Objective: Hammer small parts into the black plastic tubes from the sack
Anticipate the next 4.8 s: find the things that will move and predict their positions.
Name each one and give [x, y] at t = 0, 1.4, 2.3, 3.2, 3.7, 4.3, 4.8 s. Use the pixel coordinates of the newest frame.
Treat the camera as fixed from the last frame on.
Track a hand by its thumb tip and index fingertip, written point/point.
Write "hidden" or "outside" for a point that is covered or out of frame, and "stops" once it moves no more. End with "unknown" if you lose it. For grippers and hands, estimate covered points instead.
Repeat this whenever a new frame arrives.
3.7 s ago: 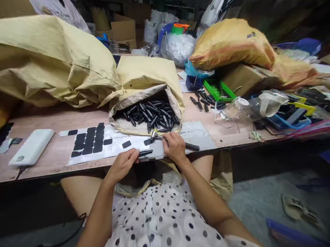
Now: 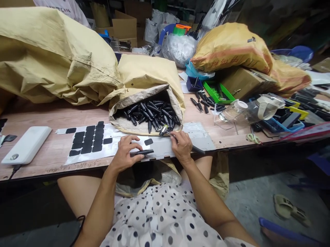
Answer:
small hammer with black handle: [180, 141] [180, 143] [167, 150] [176, 143] [175, 143] [178, 144] [183, 143]
black plastic tube: [142, 153] [140, 143] [141, 142] [141, 142] [140, 146] hidden hidden
left hand: [142, 154]/[142, 152] [139, 145]/[140, 142] [141, 144]/[143, 140] [140, 141]/[142, 142] [140, 146]/[141, 147] [145, 175]/[147, 172] [161, 132]/[163, 132]
right hand: [173, 136]/[169, 134] [172, 138]/[168, 136] [158, 144]/[150, 141] [166, 138]/[162, 136] [165, 139]/[160, 137] [169, 140]/[165, 137] [176, 136]/[173, 133]

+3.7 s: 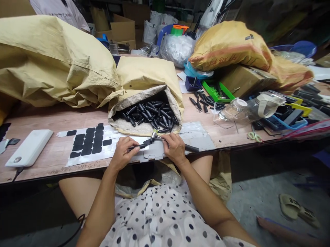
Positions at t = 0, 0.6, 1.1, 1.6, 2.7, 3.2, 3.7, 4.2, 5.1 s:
small hammer with black handle: [174, 143] [176, 143] [181, 143] [182, 143] [164, 149] [174, 139] stops
black plastic tube: hidden hidden [158, 128] [143, 142] [141, 142] [144, 140] [143, 141] hidden hidden
left hand: [139, 147]/[139, 148] [145, 175]/[147, 173] [160, 132]/[162, 132] [141, 143]/[143, 141] [143, 144]/[144, 142] [141, 139]/[143, 144] [139, 140]/[140, 148] [143, 175]/[145, 175] [132, 126]/[135, 123]
right hand: [164, 140]/[159, 137] [167, 140]/[163, 138] [174, 136]/[171, 133] [175, 136]/[171, 134] [154, 145]/[146, 141] [164, 135]/[159, 134] stops

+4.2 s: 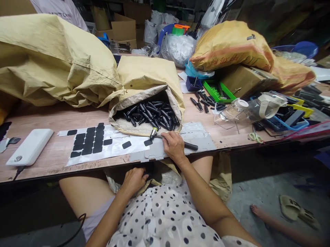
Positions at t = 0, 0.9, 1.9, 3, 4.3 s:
small hammer with black handle: [173, 141] [173, 140] [173, 142] [163, 151] [167, 138]
black plastic tube: hidden [134, 124] [141, 145] [141, 145] [138, 141]
left hand: [144, 175]/[146, 176] [133, 126]/[136, 123] [141, 146]/[143, 143] [141, 148]/[141, 135] [135, 138]/[139, 138]
right hand: [164, 138]/[160, 135] [164, 138]/[159, 135] [165, 138]/[159, 134] [154, 148]/[146, 142] [158, 134]/[154, 132]

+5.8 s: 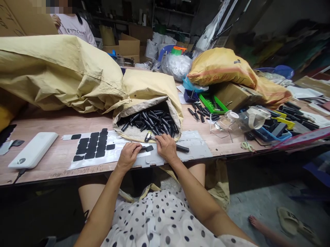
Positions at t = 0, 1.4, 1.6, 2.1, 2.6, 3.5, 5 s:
small hammer with black handle: [167, 144] [165, 157] [170, 149] [169, 149] [169, 149] [164, 154] [165, 147]
left hand: [140, 146]/[142, 147] [138, 146]/[141, 142] [138, 146]/[141, 142] [139, 145]/[141, 146] [138, 144]/[140, 147] [139, 147]/[141, 146] [125, 127]/[124, 127]
right hand: [157, 141]/[154, 138] [156, 152]/[147, 147] [161, 143]/[155, 139] [160, 145]/[154, 141] [160, 144]/[155, 140] [154, 149]/[147, 146] [158, 143]/[152, 139]

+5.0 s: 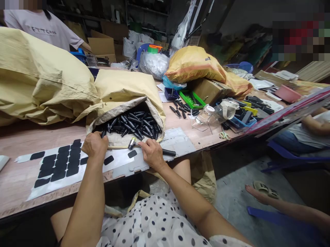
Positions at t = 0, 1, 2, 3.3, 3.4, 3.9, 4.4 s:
small hammer with black handle: [152, 149] [154, 158] [150, 155] [151, 147] stops
black plastic tube: [103, 134] [128, 154] [129, 154] hidden hidden hidden hidden
black plastic tube: hidden hidden hidden hidden hidden [111, 124] [116, 147]
left hand: [105, 134]/[104, 135] [126, 156]/[127, 153] [128, 157]/[125, 145] unknown

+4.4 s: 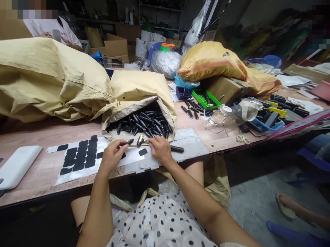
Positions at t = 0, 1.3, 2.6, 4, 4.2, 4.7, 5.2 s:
small hammer with black handle: [160, 145] [163, 155] [158, 156] [164, 148] stops
black plastic tube: [127, 143] [137, 151] [135, 151] [142, 183] hidden hidden hidden
black plastic tube: hidden hidden hidden hidden hidden [119, 129] [127, 143]
left hand: [125, 143]/[126, 143] [137, 153]/[137, 149] [138, 153]/[137, 151] [143, 182]/[143, 185] [140, 184]/[142, 184] [122, 129]/[120, 126] [127, 144]/[127, 141]
right hand: [150, 143]/[147, 141] [154, 150]/[147, 146] [148, 152]/[139, 148] [155, 145]/[151, 142] stops

